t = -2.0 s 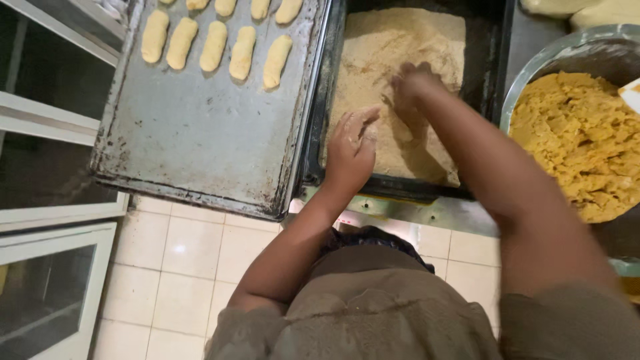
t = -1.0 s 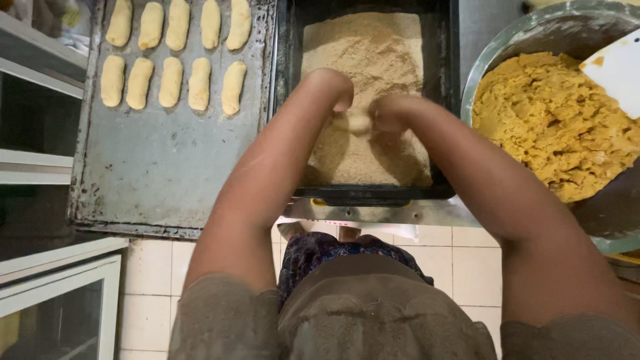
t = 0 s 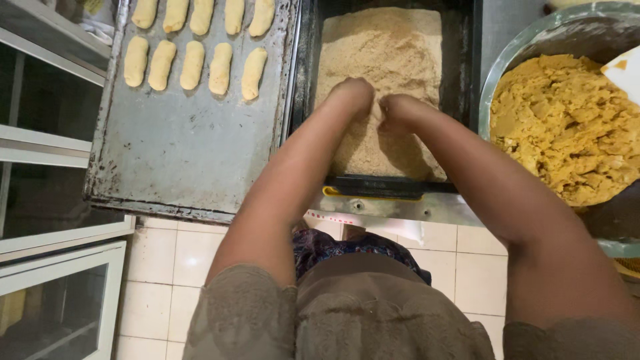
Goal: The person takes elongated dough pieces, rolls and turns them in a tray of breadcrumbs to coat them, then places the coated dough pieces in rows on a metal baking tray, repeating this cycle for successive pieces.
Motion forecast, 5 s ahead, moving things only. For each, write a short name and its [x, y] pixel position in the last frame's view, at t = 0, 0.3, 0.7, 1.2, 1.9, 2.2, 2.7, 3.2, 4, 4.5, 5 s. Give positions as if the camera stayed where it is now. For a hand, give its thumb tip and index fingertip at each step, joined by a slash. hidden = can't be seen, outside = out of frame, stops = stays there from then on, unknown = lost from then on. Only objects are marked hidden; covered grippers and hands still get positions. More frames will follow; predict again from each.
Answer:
elongated dough piece: [376, 114] [374, 122] [394, 82] [387, 85] [404, 94] [389, 17] [159, 120] [174, 118] [162, 119] [167, 121] [169, 120]
left hand: [359, 119]/[360, 108] [353, 130]/[365, 121] [376, 95]/[393, 68] [372, 83]/[384, 72] [400, 102]/[399, 79] [322, 120]/[315, 89] [162, 143]/[153, 121] [183, 144]/[181, 129] [176, 150]/[168, 125] [184, 157]/[175, 132] [186, 149]/[180, 135]
right hand: [380, 134]/[379, 113] [387, 139]/[375, 129] [413, 57]/[389, 70] [407, 111]/[391, 84] [418, 90]/[401, 79] [388, 32]/[380, 8] [158, 111]/[158, 111] [192, 106]/[174, 93] [202, 124]/[162, 111] [207, 127]/[169, 114] [178, 107]/[158, 107]

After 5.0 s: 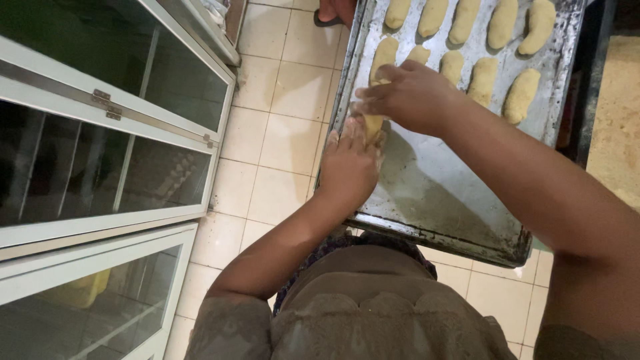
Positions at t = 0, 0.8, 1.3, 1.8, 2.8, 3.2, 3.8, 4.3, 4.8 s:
elongated dough piece: hidden hidden hidden hidden outside [614, 158] [569, 141] [577, 150] [584, 154]
left hand: [379, 155]/[371, 139] [376, 178]/[370, 155] [360, 161]/[374, 141] [377, 137]/[375, 104] [605, 168]/[595, 169] [595, 153]/[594, 143] [559, 154]/[568, 139] [561, 144]/[561, 138] [574, 152]/[577, 149]
right hand: [386, 110]/[360, 106] [385, 139]/[361, 119] [394, 128]/[372, 102] unknown

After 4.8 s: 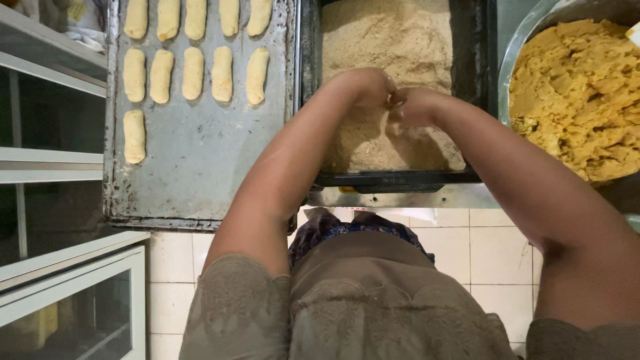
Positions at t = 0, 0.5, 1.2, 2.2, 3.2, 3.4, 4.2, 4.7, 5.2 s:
elongated dough piece: [134, 136] [134, 136] [134, 136] [134, 136] [134, 136] [134, 136] [134, 136] [134, 136] [150, 136]
elongated dough piece: [394, 112] [382, 117] [379, 129] [407, 84] [406, 91] [387, 62] [173, 177] [169, 179] [163, 187]
left hand: [376, 113]/[387, 109] [367, 126]/[386, 115] [363, 124]/[381, 93] [393, 94]/[400, 61] [406, 111]/[403, 66] [349, 114]/[337, 66] [168, 188]/[158, 162] [177, 195]/[168, 176] [174, 201]/[157, 174]
right hand: [385, 126]/[384, 114] [385, 151]/[382, 123] [396, 146]/[382, 130] [432, 50]/[407, 53] [414, 90]/[402, 73] [383, 77]/[377, 54] [177, 174]/[164, 160] [191, 153]/[165, 147] [186, 131]/[166, 128]

